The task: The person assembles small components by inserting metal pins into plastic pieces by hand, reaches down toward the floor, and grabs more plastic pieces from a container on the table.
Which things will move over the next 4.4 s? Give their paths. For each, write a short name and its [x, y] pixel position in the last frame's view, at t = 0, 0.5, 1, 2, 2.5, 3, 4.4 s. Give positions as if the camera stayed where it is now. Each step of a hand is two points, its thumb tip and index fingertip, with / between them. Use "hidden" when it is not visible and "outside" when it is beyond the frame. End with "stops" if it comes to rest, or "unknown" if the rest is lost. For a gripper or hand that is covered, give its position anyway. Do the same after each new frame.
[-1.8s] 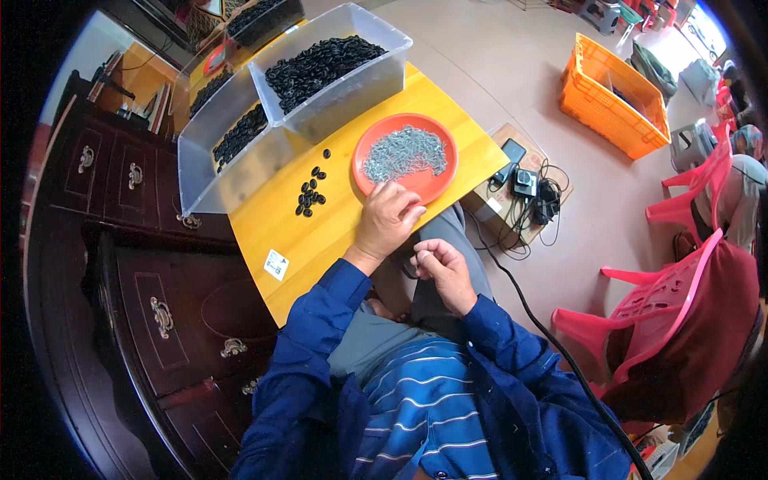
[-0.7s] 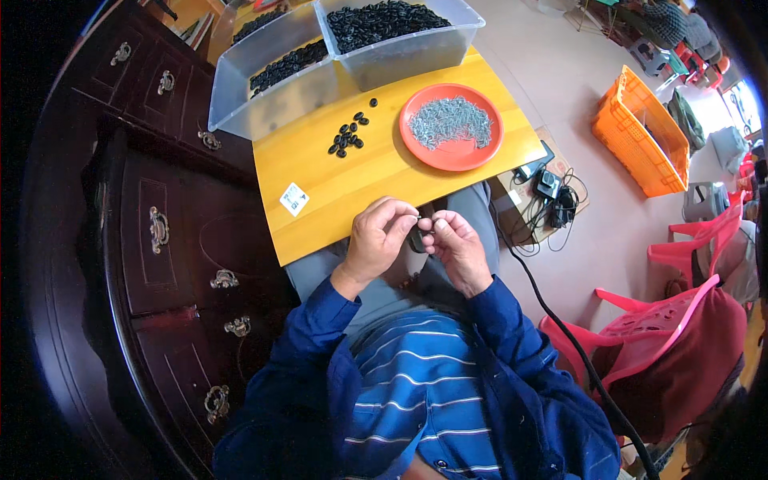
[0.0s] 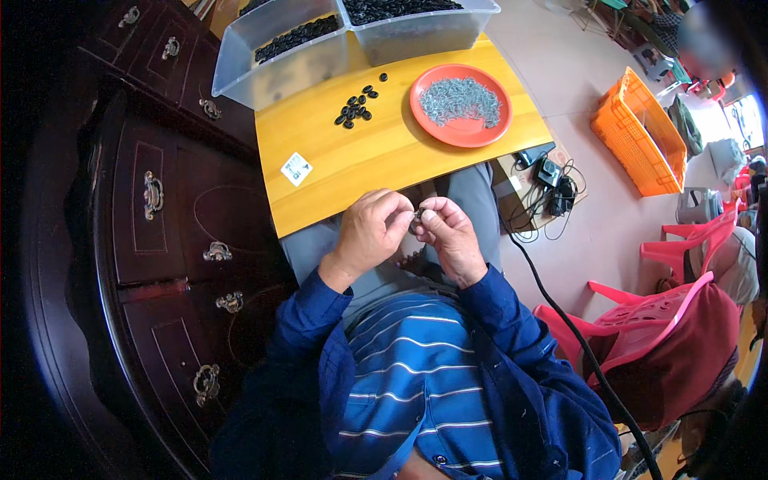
small metal pin: [414, 212] [414, 215] [415, 218] [429, 206] [424, 208] [409, 214] [410, 217]
black oval plastic piece: hidden hidden hidden [376, 133] [375, 146] [398, 214] [405, 218]
left hand: [409, 214]/[406, 211] [408, 217]/[404, 217] [409, 220]/[409, 211] [375, 139]/[376, 128] [378, 155]/[376, 149] [396, 223]/[402, 207] [401, 228]/[407, 210]

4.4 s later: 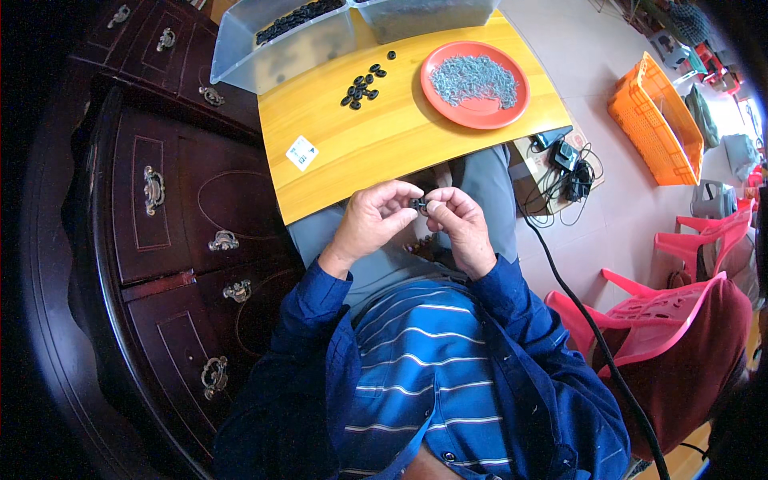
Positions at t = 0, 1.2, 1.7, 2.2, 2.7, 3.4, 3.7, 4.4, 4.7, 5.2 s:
black oval plastic piece: [424, 206] [424, 209] [427, 205] [424, 206] [422, 207] [421, 203] [420, 199] [361, 154] hidden hidden
black oval plastic piece: [416, 204] [422, 208] [424, 205] [422, 206] [420, 207] [419, 203] [418, 199] [359, 154] hidden hidden
left hand: [412, 214]/[418, 195] [419, 222]/[434, 202] [431, 215]/[430, 194] [429, 217]/[428, 197] [428, 217]/[427, 200] [425, 212]/[427, 195] [423, 203]/[425, 191] [361, 160]/[361, 149] [296, 47]/[286, 20] [368, 109]/[369, 94]
right hand: [432, 204]/[430, 201] [431, 208]/[424, 211] [438, 201]/[429, 204] [435, 202]/[429, 211] [433, 204]/[427, 213] [432, 200]/[425, 208] [433, 198]/[426, 205] [429, 178]/[422, 188] [425, 183]/[418, 191] [432, 183]/[426, 191]

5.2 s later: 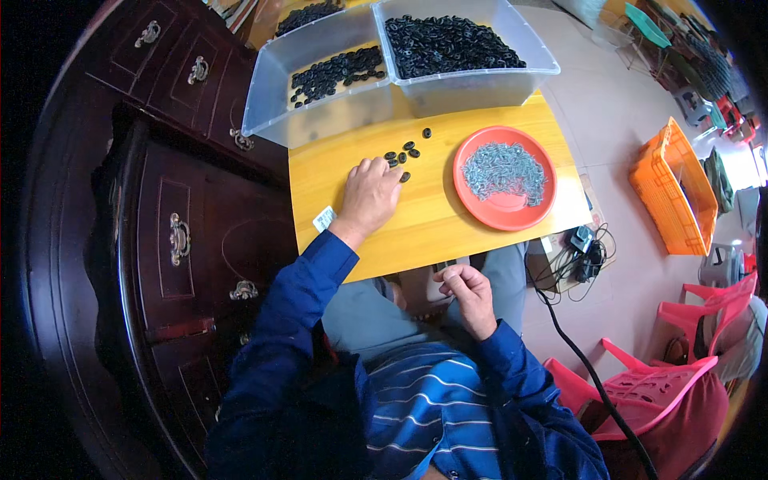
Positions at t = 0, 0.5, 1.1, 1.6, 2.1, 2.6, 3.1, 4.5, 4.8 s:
black oval plastic piece: hidden hidden hidden hidden hidden hidden [451, 288] [477, 285] [477, 286]
left hand: [397, 188]/[400, 173] [414, 256]/[404, 229] [419, 283]/[417, 278] [430, 312]/[425, 310] [441, 309]/[439, 301] [446, 300]/[446, 294] [449, 292]/[451, 287] [520, 203]/[514, 201] [521, 199]/[516, 197]
right hand: [450, 274]/[443, 280] [439, 285]/[429, 291] [437, 289]/[427, 295] [438, 299]/[429, 302] [443, 297]/[438, 290] [448, 290]/[442, 283] [458, 288]/[456, 285] [486, 281]/[484, 281] [487, 282]/[486, 280]

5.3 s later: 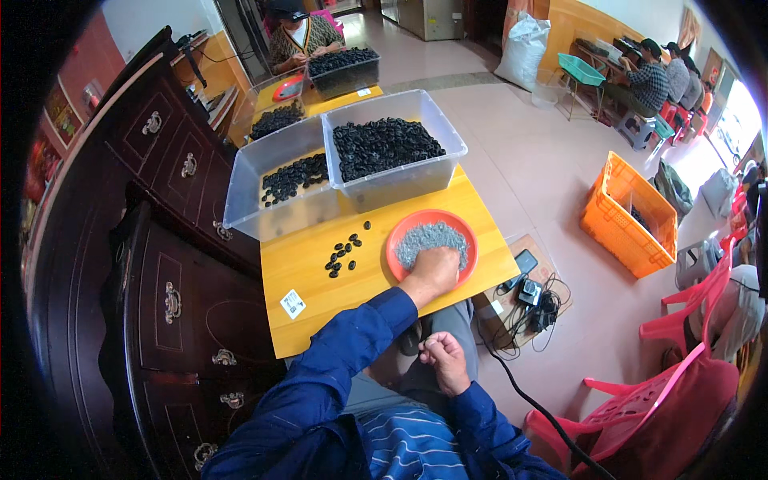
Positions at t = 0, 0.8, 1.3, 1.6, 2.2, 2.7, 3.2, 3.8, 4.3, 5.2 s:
left hand: [452, 266]/[448, 264] [451, 266]/[448, 265] [469, 276]/[458, 270] [466, 288]/[454, 277] [458, 295]/[453, 282] [455, 288]/[453, 284] [441, 273]/[439, 274] [430, 269]/[429, 268] [420, 283]/[419, 282] [369, 324]/[368, 321]
right hand: [430, 341]/[429, 340] [429, 340]/[429, 340] [429, 341]/[429, 341] [428, 340]/[428, 341] [427, 343]/[427, 343] [428, 342]/[428, 342] [428, 342]/[428, 344] [426, 333]/[426, 333] [429, 309]/[425, 309] [384, 322]/[383, 324]

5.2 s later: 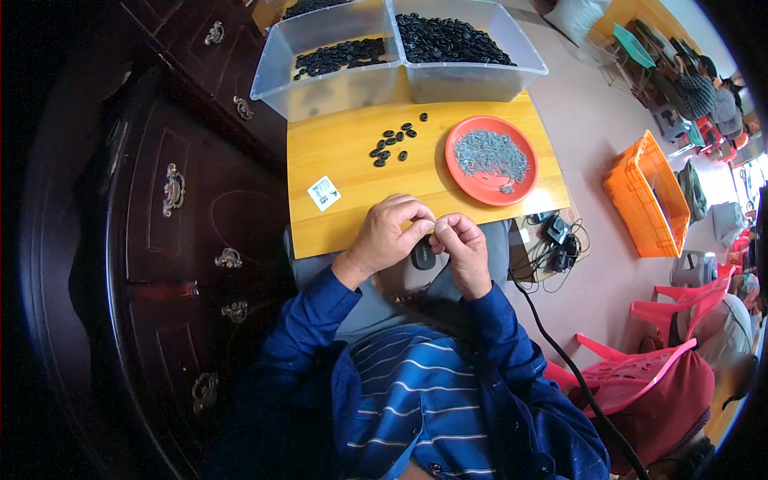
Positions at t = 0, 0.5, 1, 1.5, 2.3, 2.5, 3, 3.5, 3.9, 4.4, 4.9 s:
small metal pin: [433, 224] [416, 228] [396, 237] [421, 246] [405, 252] [401, 253] [390, 256] stops
left hand: [428, 224]/[426, 220] [413, 228]/[411, 231] [390, 236]/[392, 236] [415, 250]/[414, 249] [397, 262]/[396, 264] [390, 256]/[391, 261] stops
right hand: [440, 224]/[437, 227] [452, 213]/[451, 216] [492, 177]/[494, 176] [429, 250]/[422, 252] [410, 267]/[412, 264] [407, 260]/[408, 262] [405, 252]/[400, 263] [406, 253]/[397, 249] [403, 259]/[396, 251] stops

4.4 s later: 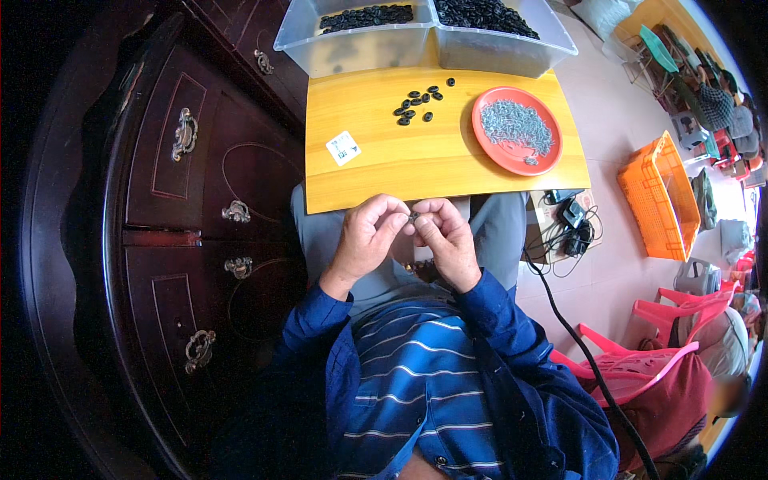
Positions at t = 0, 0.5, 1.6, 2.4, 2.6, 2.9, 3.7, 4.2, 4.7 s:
black oval plastic piece: [414, 217] [413, 220] [434, 197] [420, 188] [417, 183] [409, 163] [395, 197] stops
small metal pin: [410, 216] [411, 218] [433, 194] [417, 186] [414, 180] [406, 161] [392, 195] [391, 201] hidden
black oval plastic piece: hidden hidden [402, 121] [370, 139] [378, 147] [380, 149] [383, 189] [380, 195] [378, 195]
left hand: [402, 215]/[405, 215] [404, 216]/[406, 217] [408, 135]/[405, 121] [371, 145]/[373, 139] [376, 152]/[379, 142] [381, 157]/[383, 142] [384, 200]/[386, 179] [380, 207]/[384, 185] [376, 205]/[380, 187]
right hand: [421, 217]/[417, 209] [420, 220]/[417, 214] [438, 200]/[436, 191] [425, 190]/[421, 184] [423, 182]/[419, 175] [412, 165]/[410, 158] [403, 197]/[397, 188] [402, 202]/[397, 191] [399, 200]/[393, 195]

